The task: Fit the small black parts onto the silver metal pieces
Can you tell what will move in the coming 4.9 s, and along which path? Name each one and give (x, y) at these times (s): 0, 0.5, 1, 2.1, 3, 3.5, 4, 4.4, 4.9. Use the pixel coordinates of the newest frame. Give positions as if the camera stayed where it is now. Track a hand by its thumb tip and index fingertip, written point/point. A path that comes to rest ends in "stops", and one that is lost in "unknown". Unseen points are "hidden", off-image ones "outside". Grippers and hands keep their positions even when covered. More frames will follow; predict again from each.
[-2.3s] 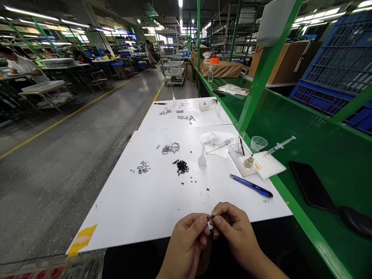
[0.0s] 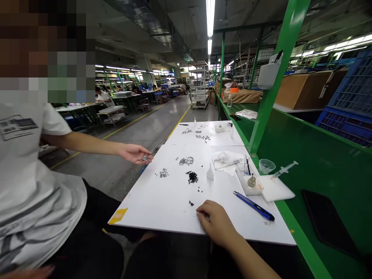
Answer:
small silver metal piece: hidden hidden hidden hidden hidden hidden (193, 191) (208, 200) (212, 211)
right hand: (201, 214)/(196, 215) (202, 214)/(199, 219) (207, 200)/(206, 203) (208, 204)/(209, 208) (206, 209)/(205, 215) (206, 209)/(204, 213) (204, 203)/(202, 200) (208, 196)/(206, 198) (213, 209)/(211, 214)

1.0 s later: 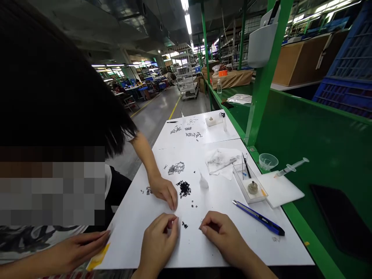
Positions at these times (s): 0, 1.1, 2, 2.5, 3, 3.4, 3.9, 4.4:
small silver metal piece: hidden hidden hidden hidden (184, 218) (202, 231) (209, 246) (203, 258)
left hand: (178, 220)/(178, 226) (160, 233)/(164, 235) (179, 202)/(178, 209) (180, 201)/(179, 208) (179, 218)/(183, 216) (197, 234)/(203, 232) (206, 249)/(212, 241) (199, 261)/(203, 258)
right hand: (202, 228)/(202, 232) (204, 234)/(207, 236) (202, 241)/(202, 249) (202, 240)/(200, 246) (199, 233)/(198, 225) (201, 228)/(201, 224) (210, 243)/(209, 246) (202, 255)/(205, 256)

